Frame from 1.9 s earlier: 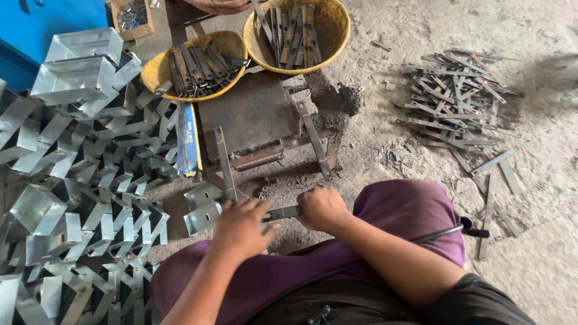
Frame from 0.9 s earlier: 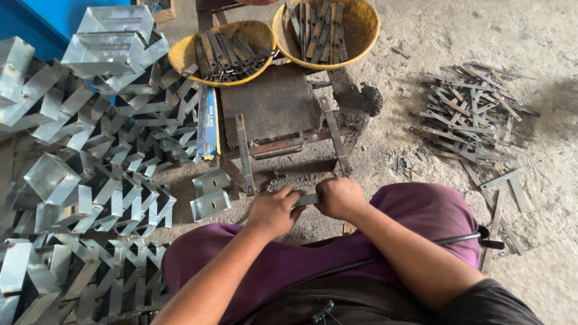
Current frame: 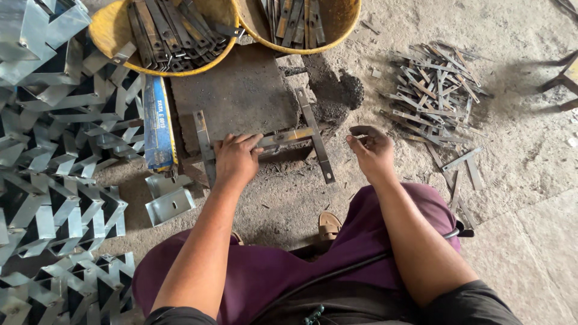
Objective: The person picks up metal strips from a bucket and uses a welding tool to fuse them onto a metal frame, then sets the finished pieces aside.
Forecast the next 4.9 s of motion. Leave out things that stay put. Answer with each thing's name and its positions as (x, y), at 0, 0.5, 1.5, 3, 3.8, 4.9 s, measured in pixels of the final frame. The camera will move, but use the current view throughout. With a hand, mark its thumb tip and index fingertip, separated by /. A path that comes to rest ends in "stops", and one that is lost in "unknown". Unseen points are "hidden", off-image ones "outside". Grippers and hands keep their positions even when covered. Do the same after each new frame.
flat metal crossbar strip of an H-shaped bracket: (266, 141) (266, 141) (257, 148) (260, 140) (258, 138) (252, 132)
black welding electrode holder with cable: (464, 232) (464, 232) hidden (460, 233) (390, 156) (375, 151)
left hand: (259, 149)/(259, 136) (262, 149)/(261, 137) (226, 166)/(222, 131) (269, 171)/(263, 140) (271, 170)/(260, 136) (269, 163)/(258, 129)
right hand: (349, 138)/(351, 132) (346, 137)/(348, 133) (303, 149)/(288, 120) (474, 217)/(441, 226) (356, 160)/(370, 135) (348, 165)/(359, 131)

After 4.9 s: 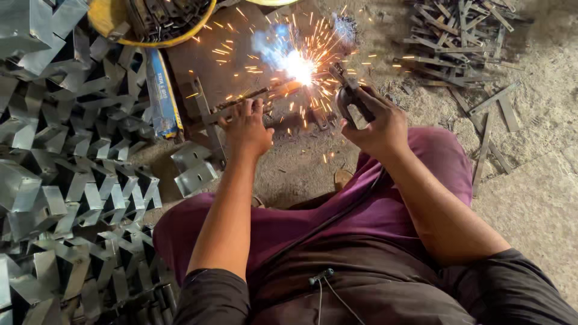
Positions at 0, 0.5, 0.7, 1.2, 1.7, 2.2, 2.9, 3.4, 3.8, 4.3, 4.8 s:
black welding electrode holder with cable: (352, 95) (353, 99) (352, 100) (349, 101) (348, 102) (348, 103) (386, 86) (230, 154) (205, 173) (202, 167) (201, 165)
right hand: (347, 123)/(354, 84) (346, 124)/(346, 93) (346, 127)/(348, 93) (343, 129)/(350, 88) (344, 129)/(350, 90) (342, 128)/(342, 107) (400, 78)/(382, 66) (257, 176)/(232, 151) (227, 194)/(206, 174) (225, 188)/(199, 168) (225, 191)/(204, 166)

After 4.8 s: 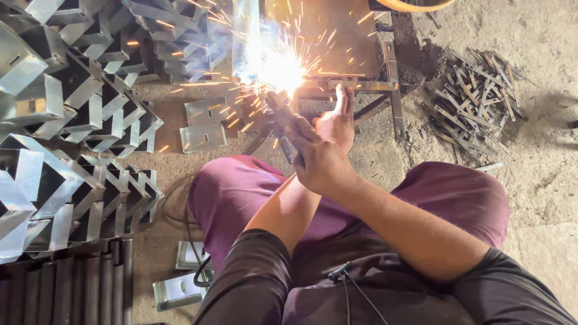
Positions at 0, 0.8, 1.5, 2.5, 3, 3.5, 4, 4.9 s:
flat metal crossbar strip of an H-shaped bracket: (343, 86) (346, 86) (344, 86) (341, 88) (327, 92) (322, 96) (326, 43) (330, 39)
black welding electrode holder with cable: (286, 124) (287, 127) (287, 126) (455, 96) (461, 121) (451, 121) (403, 110) (374, 110)
left hand: (340, 120)/(344, 89) (343, 119)/(347, 88) (340, 120)/(346, 88) (341, 119)/(344, 88) (338, 93)/(335, 92) (324, 103)/(325, 100) (337, 48)/(339, 40) (336, 48)/(335, 38)
right hand: (299, 160)/(289, 127) (297, 157)/(287, 129) (298, 157)/(285, 128) (468, 98)/(455, 89) (490, 120)/(458, 119) (466, 114)/(451, 115) (389, 133)/(410, 107) (361, 138)/(380, 100)

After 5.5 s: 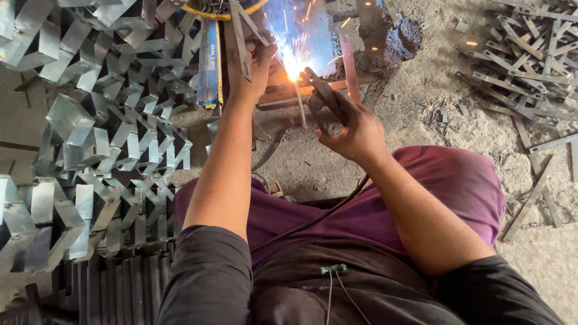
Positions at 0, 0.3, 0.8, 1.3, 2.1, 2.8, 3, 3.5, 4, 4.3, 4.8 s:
black welding electrode holder with cable: (328, 97) (326, 97) (327, 99) (328, 99) (382, 77) (331, 104) stops
left hand: (275, 49)/(272, 40) (275, 46)/(270, 43) (276, 51)/(272, 43) (276, 52)/(272, 44) (272, 56)/(275, 50) (278, 69)/(274, 70) (281, 69)/(277, 68) (280, 67)/(279, 62) (280, 65)/(280, 60) (279, 66)/(282, 62) (287, 63)/(285, 57)
right hand: (320, 133)/(337, 90) (317, 135)/(334, 93) (318, 134)/(331, 93) (319, 135)/(333, 95) (368, 94)/(386, 74) (323, 140)/(341, 96) (323, 139)/(342, 97) (321, 138)/(339, 97) stops

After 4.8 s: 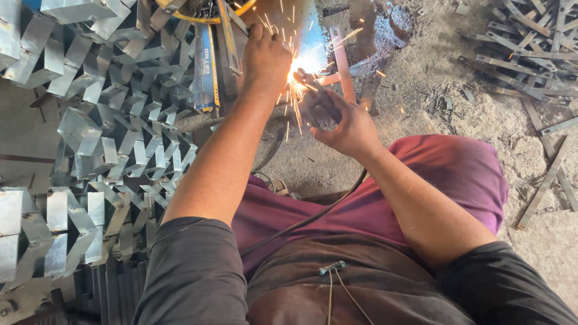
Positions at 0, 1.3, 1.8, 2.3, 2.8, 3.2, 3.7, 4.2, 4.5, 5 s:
flat metal crossbar strip of an H-shaped bracket: (259, 43) (369, 60) outside hidden hidden hidden hidden hidden hidden hidden
black welding electrode holder with cable: (321, 96) (506, 198) (546, 202) hidden hidden hidden hidden hidden hidden outside
flat metal strip with end holes: hidden hidden hidden hidden hidden hidden hidden outside (255, 7) (349, 128)
flat metal strip with end holes: hidden hidden hidden hidden hidden hidden hidden outside (265, 7) (345, 104)
left hand: (278, 61)/(276, 55) (360, 64)/(388, 81) (384, 87)/(387, 74) (350, 137)/(351, 126) (372, 170)/(380, 148) (368, 162)/(374, 138) (367, 156)/(371, 133) (364, 155)/(370, 134) (340, 106)/(355, 106) (346, 110)/(349, 111)
right hand: (313, 132)/(326, 89) (502, 196)/(485, 200) (546, 193)/(534, 205) (465, 68)/(472, 81) (256, 60)/(263, 51) (224, 13)/(230, 1) (242, 23)/outside (232, 8)/outside (284, 9)/outside (372, 145)/(369, 140)

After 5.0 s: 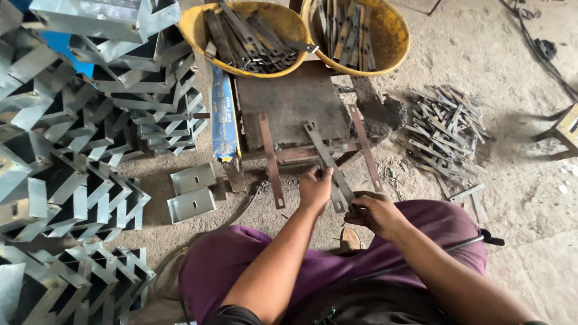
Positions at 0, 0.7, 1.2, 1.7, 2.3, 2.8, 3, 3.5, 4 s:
flat metal strip with end holes: (332, 185) (309, 163) (306, 176) (303, 144) (220, 196) (217, 178) (213, 176) (222, 185) (205, 184)
flat metal strip with end holes: (331, 165) (396, 145) (360, 155) (358, 153) (337, 156) (322, 163) (321, 163) (314, 167) (315, 165)
left hand: (331, 170)/(329, 171) (304, 167)/(307, 159) (321, 192)/(318, 183) (304, 185)/(298, 168) (208, 200)/(206, 200) (218, 176)/(218, 175) (213, 170)/(213, 173) (222, 179)/(219, 182) (207, 178)/(204, 181)
right hand: (356, 200)/(350, 196) (382, 193)/(376, 192) (371, 194)/(363, 190) (367, 189)/(358, 188) (354, 194)/(348, 197) (345, 202)/(340, 205) (343, 202)/(340, 207) (337, 205)/(335, 212) (338, 204)/(337, 209)

